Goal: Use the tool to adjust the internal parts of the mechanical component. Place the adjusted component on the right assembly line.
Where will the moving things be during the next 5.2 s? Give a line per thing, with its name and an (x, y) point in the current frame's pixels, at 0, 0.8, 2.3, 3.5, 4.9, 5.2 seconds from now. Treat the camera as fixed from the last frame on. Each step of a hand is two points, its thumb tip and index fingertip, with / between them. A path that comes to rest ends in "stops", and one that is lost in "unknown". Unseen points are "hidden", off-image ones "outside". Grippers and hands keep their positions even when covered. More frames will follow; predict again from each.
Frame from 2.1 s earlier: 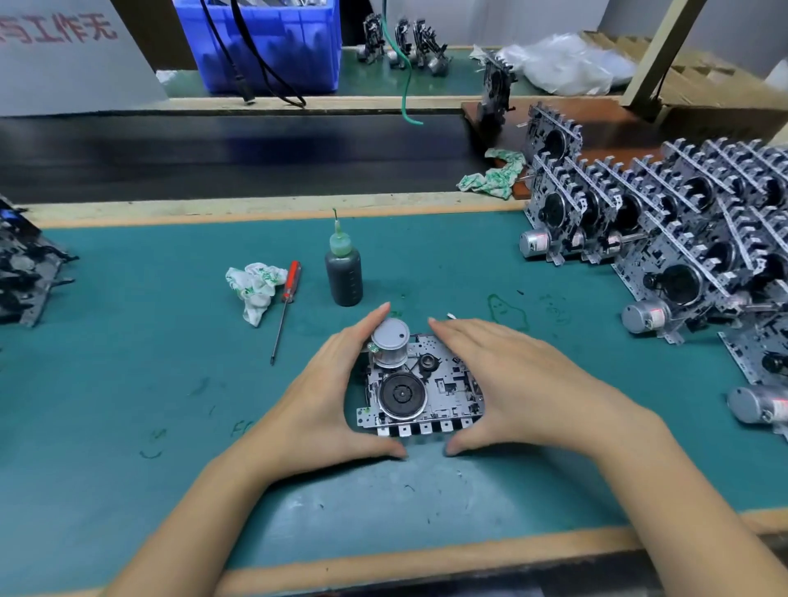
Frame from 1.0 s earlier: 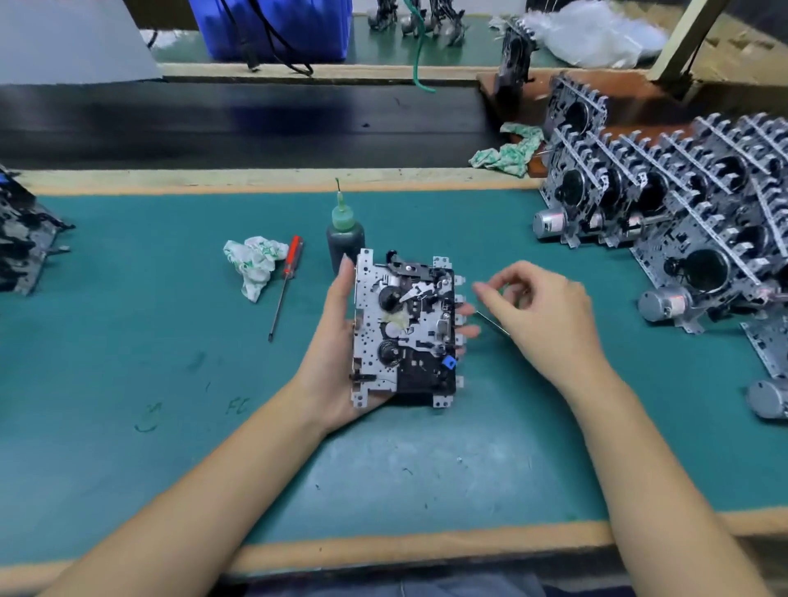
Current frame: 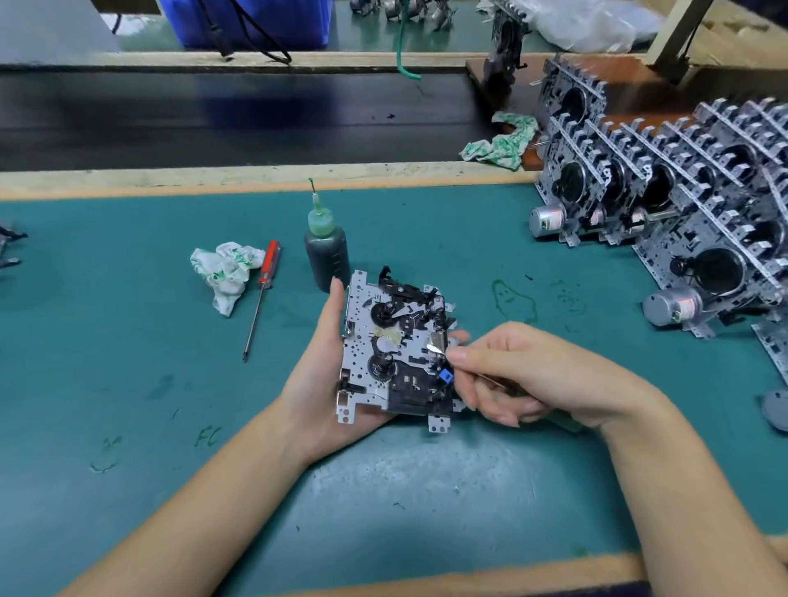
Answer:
green-handled screwdriver: (517, 394) (519, 409) (524, 373) (514, 322) stops
green-capped lubricant bottle: (326, 252) (326, 252) (326, 252) (473, 195) (537, 276) (535, 276)
right hand: (442, 347)/(476, 409) (437, 354)/(503, 415) (473, 291)/(469, 345) (464, 181)/(464, 171) (532, 233)/(526, 272) (532, 227)/(533, 266)

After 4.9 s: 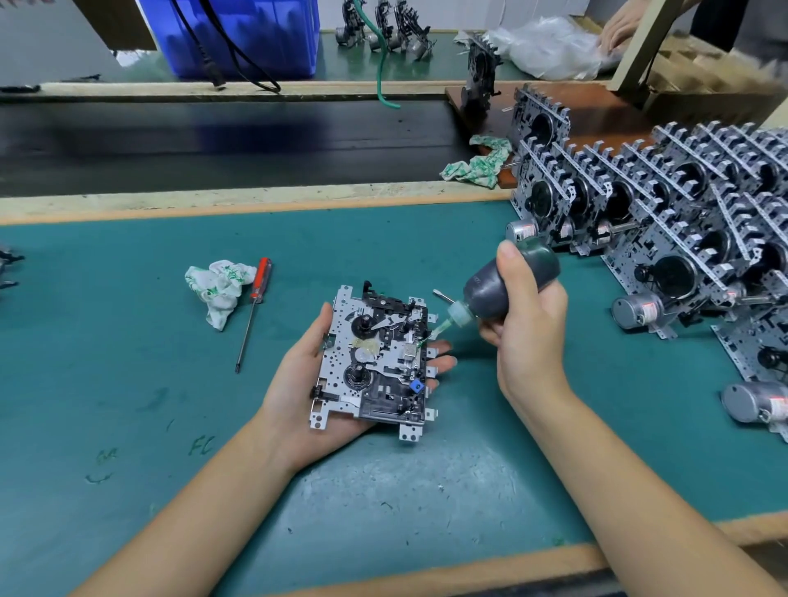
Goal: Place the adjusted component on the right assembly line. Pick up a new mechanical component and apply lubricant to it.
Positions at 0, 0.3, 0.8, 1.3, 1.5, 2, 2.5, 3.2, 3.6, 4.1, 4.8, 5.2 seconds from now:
metal cassette mechanism: (374, 363) (374, 362) (376, 362) (378, 368) (384, 372) (396, 373) (389, 357) (394, 360) (397, 364) (396, 364) (401, 363) (394, 361)
green-capped lubricant bottle: (505, 283) (504, 283) (461, 260) (394, 255) stops
left hand: (344, 301)/(427, 330) (344, 300)/(427, 330) (343, 298)/(425, 330) (348, 299)/(427, 332) (363, 302)/(438, 336) (291, 274)/(336, 330) (391, 425)/(309, 432) (384, 430)/(325, 431) (383, 437)/(320, 434) (398, 445)/(305, 435) (404, 457)/(325, 437) (386, 415)/(304, 434)
right hand: (501, 245)/(497, 281) (502, 240)/(504, 275) (439, 264)/(469, 250) (383, 260)/(408, 230) (455, 304)/(414, 278) (442, 424)/(464, 379) (423, 397)/(465, 380) (429, 396)/(472, 384) (428, 406)/(474, 391) (429, 399)/(475, 390) (426, 406)/(487, 392) (425, 424)/(480, 395)

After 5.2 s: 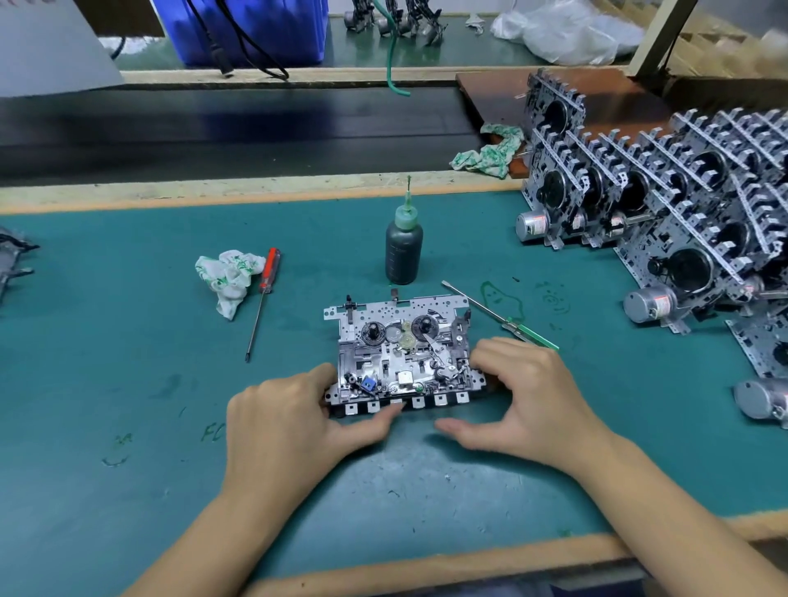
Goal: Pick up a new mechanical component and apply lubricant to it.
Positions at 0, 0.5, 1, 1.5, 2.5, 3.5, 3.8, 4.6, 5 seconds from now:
metal cassette mechanism: (403, 352) (420, 366) (398, 368) (397, 379) (411, 379) (411, 376) (409, 379) (405, 379) (389, 378)
left hand: (394, 406)/(313, 423) (418, 471)/(339, 431) (369, 392)/(333, 407) (339, 334)/(287, 400) (440, 355)/(442, 340) (436, 345)/(437, 341) (434, 342)/(437, 341) (438, 340)/(442, 334) (356, 354)/(343, 283)
right hand: (432, 415)/(488, 388) (436, 409)/(500, 390) (460, 370)/(492, 406) (453, 346)/(488, 382) (412, 396)/(417, 352) (404, 390)/(407, 346) (408, 392)/(418, 349) (453, 390)/(455, 372) (431, 349)/(429, 324)

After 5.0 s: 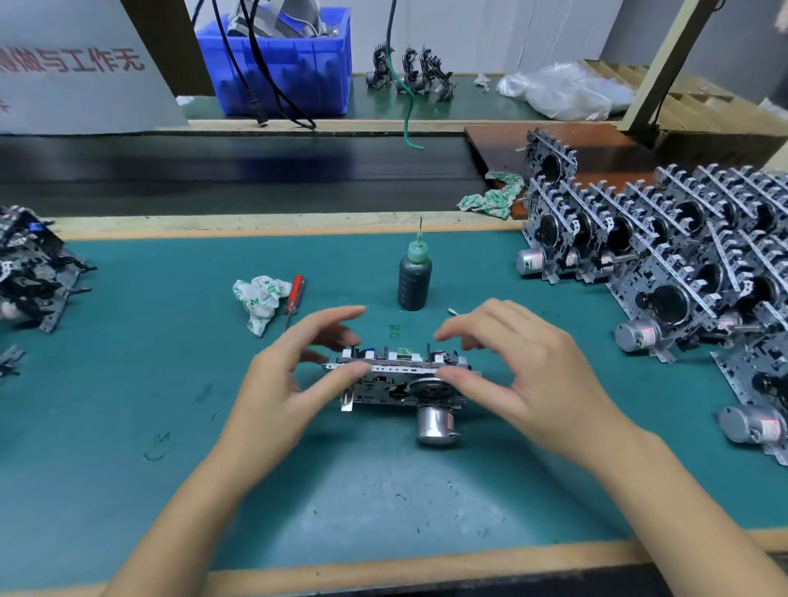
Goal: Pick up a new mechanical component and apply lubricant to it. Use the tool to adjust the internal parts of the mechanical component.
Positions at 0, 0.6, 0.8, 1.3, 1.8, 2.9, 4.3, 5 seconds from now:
metal cassette mechanism: (401, 385) (444, 374) (441, 410) (430, 390) (430, 393) (439, 404) (523, 227) (512, 233)
left hand: (374, 364)/(365, 304) (463, 405)/(433, 367) (430, 399)/(427, 363) (409, 450)/(402, 322) (419, 450)/(412, 320) (420, 412)/(408, 366) (511, 256)/(508, 230) (16, 365)/outside
right hand: (438, 360)/(436, 342) (482, 368)/(490, 384) (499, 383)/(518, 430) (493, 364)/(532, 406) (484, 361)/(526, 402) (494, 406)/(488, 461) (518, 151)/(544, 153) (41, 370)/(23, 331)

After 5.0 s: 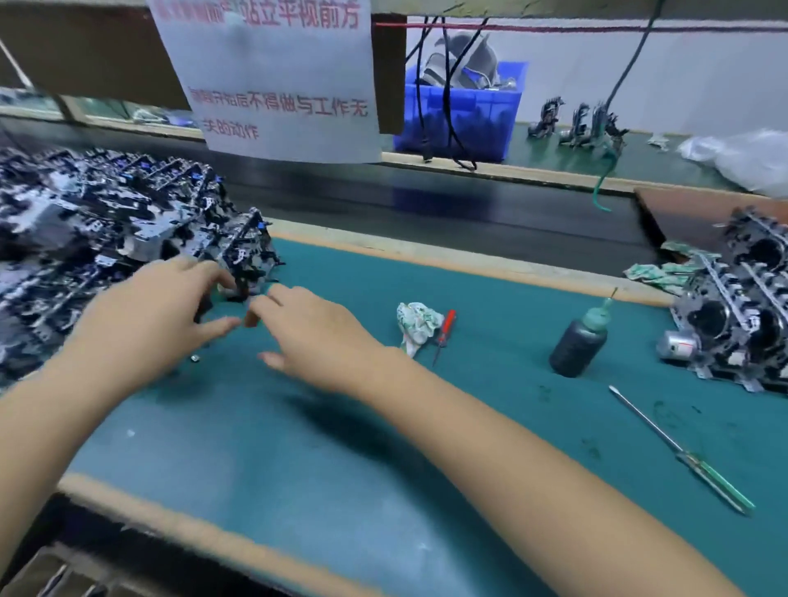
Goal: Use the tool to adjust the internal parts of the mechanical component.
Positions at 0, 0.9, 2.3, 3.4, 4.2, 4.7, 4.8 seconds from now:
metal cassette mechanism: hidden (336, 353) (596, 450) (571, 446) (585, 436) (552, 421) (549, 419)
left hand: (235, 333)/(223, 295) (336, 374)/(330, 347) (578, 502)/(583, 382) (557, 502)/(570, 385) (536, 351)/(548, 422) (531, 347)/(603, 400) (525, 344)/(597, 399)
right hand: (257, 345)/(252, 310) (357, 347)/(355, 321) (661, 447)/(647, 448) (585, 540)/(578, 390) (651, 473)/(530, 446) (627, 414)/(630, 426) (652, 382)/(654, 392)

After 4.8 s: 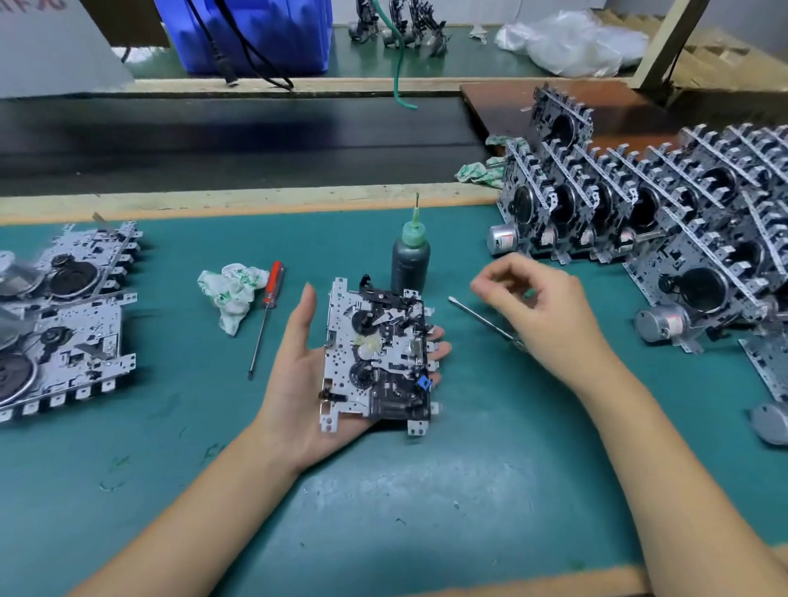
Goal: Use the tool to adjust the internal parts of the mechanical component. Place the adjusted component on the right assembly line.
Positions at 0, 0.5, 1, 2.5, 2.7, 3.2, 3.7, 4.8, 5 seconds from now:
green-handled screwdriver: (495, 327) (496, 404) (494, 412) (509, 393) (505, 392) (496, 396) (489, 325) (484, 352) (484, 352)
green-capped lubricant bottle: (410, 260) (410, 260) (410, 260) (410, 260) (410, 260) (410, 260) (410, 260) (480, 252) (504, 259)
left hand: (326, 285)/(429, 317) (332, 289)/(419, 318) (344, 290)/(421, 317) (301, 282)/(410, 315) (294, 280)/(409, 312) (299, 280)/(409, 312) (337, 292)/(421, 327) (339, 296)/(418, 325) (340, 298)/(418, 326)
right hand: (468, 285)/(477, 293) (420, 348)/(450, 395) (413, 355)/(449, 416) (441, 326)/(465, 370) (440, 325)/(465, 371) (434, 330)/(467, 386) (467, 293)/(464, 348) (474, 243)/(468, 238) (491, 251)/(490, 256)

